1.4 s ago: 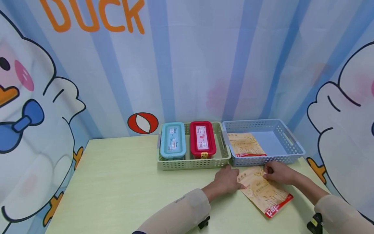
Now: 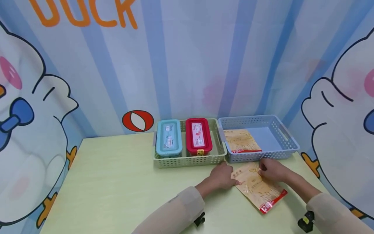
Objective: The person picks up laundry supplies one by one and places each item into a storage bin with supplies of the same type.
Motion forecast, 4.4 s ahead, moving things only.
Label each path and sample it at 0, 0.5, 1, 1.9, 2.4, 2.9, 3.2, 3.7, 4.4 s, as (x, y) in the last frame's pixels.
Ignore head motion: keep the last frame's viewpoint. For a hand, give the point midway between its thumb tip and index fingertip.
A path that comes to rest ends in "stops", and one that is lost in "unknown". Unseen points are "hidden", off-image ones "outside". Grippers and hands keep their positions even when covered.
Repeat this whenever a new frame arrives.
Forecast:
beige laundry supply pouch with red bottom stripe: (258, 187) (257, 187) (256, 187) (254, 176) (253, 169) (249, 153) (248, 147) (248, 142) (246, 134)
left hand: (230, 176) (230, 174) (231, 175) (233, 169) (232, 161) (228, 147) (225, 139) (225, 136) (223, 132)
right hand: (253, 168) (256, 168) (257, 168) (259, 160) (261, 154) (260, 144) (260, 140) (260, 134) (258, 126)

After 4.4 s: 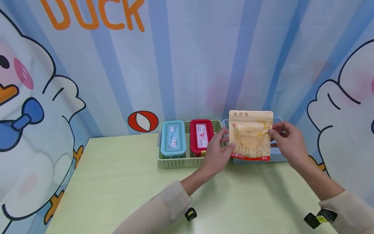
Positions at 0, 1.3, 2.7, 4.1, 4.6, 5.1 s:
beige laundry supply pouch with red bottom stripe: (250, 135) (247, 116) (246, 116) (247, 127) (248, 132) (246, 137)
left hand: (227, 133) (227, 120) (225, 119) (231, 125) (231, 126) (231, 129)
right hand: (262, 128) (261, 115) (257, 111) (258, 119) (257, 125) (254, 130)

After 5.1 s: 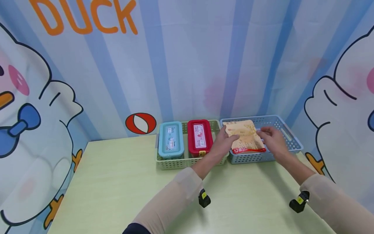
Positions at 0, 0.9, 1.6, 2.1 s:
left hand: (228, 128) (230, 133) (234, 136) (235, 137)

